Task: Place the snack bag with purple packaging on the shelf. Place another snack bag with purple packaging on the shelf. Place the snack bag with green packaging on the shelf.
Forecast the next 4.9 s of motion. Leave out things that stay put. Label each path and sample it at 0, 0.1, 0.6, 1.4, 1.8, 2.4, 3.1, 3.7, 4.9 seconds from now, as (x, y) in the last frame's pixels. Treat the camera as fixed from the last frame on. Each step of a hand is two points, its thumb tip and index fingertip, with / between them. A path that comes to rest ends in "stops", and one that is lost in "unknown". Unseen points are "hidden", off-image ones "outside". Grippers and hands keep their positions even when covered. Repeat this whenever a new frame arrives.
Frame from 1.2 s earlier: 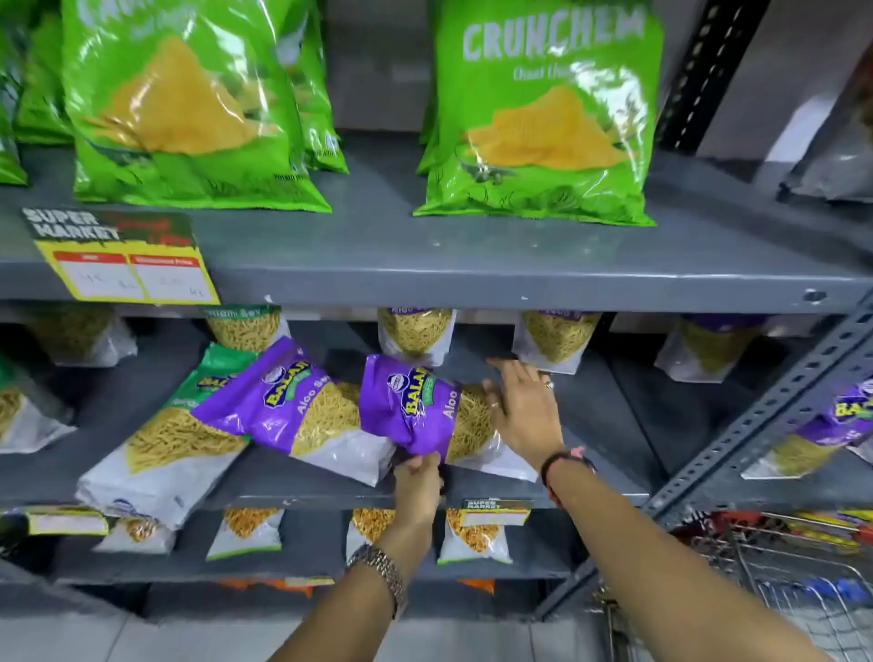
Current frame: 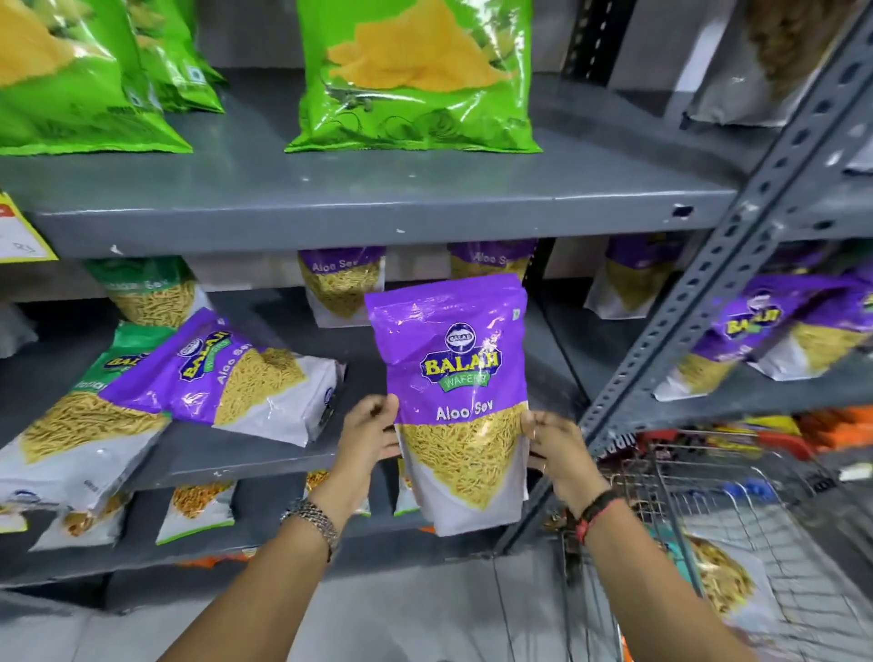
purple Aloo Sev snack bag: (458, 403) (473, 408) (479, 358) (480, 321) stops
purple Aloo Sev snack bag: (229, 382) (229, 382) (229, 382) (227, 380) (241, 383) (268, 396) (284, 357) (287, 336) (287, 336)
green Ratlami Sev snack bag: (79, 426) (79, 426) (79, 426) (79, 426) (79, 426) (79, 426) (79, 426) (84, 409) (39, 435)
left hand: (399, 396)/(402, 409) (409, 398)/(410, 410) (416, 344)/(413, 354) (228, 391)/(242, 384) (194, 414)/(218, 422) (204, 414)/(211, 425) (216, 358)/(221, 369) (152, 362)/(151, 358) outside
right hand: (525, 429)/(514, 426) (539, 444)/(537, 445) (544, 409)/(539, 396) (405, 398)/(395, 396) (286, 339)/(302, 345) (353, 411)/(338, 409) (360, 388)/(345, 383) (311, 431)/(297, 432) (137, 433)/(131, 453)

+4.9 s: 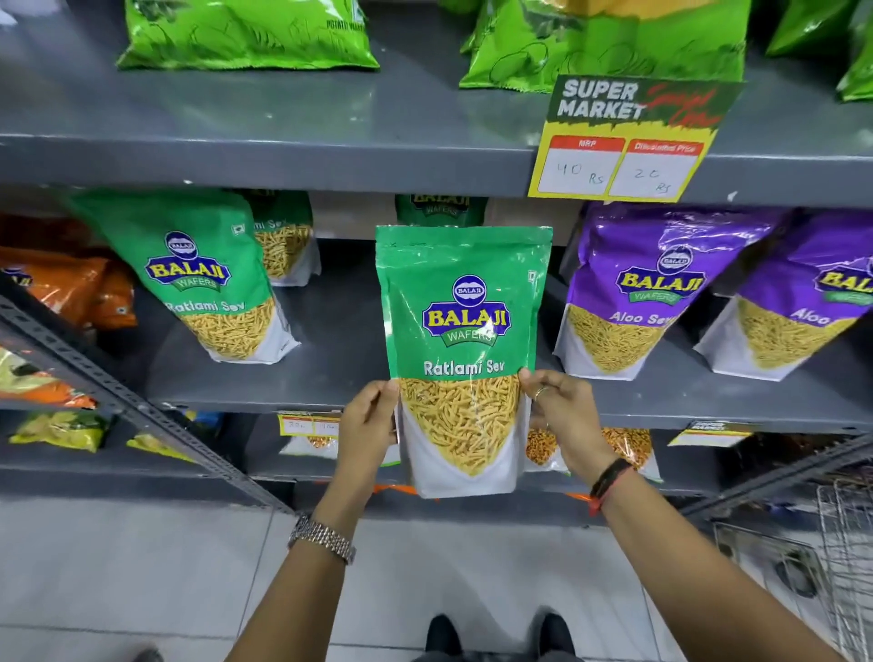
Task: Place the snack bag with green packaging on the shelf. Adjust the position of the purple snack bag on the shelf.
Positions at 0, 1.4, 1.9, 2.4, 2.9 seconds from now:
purple Aloo Sev snack bag: (644, 293) (644, 293) (644, 293) (644, 298) (670, 296)
green Ratlami Sev snack bag: (461, 362) (435, 282) stops
left hand: (395, 383)/(407, 396) (419, 345)/(398, 303) (478, 390)/(472, 366) (616, 347)/(582, 333) (627, 347)/(601, 344)
right hand: (520, 371)/(515, 388) (472, 326)/(465, 319) (624, 391)/(631, 382) (657, 346)/(657, 336) (687, 360)/(681, 350)

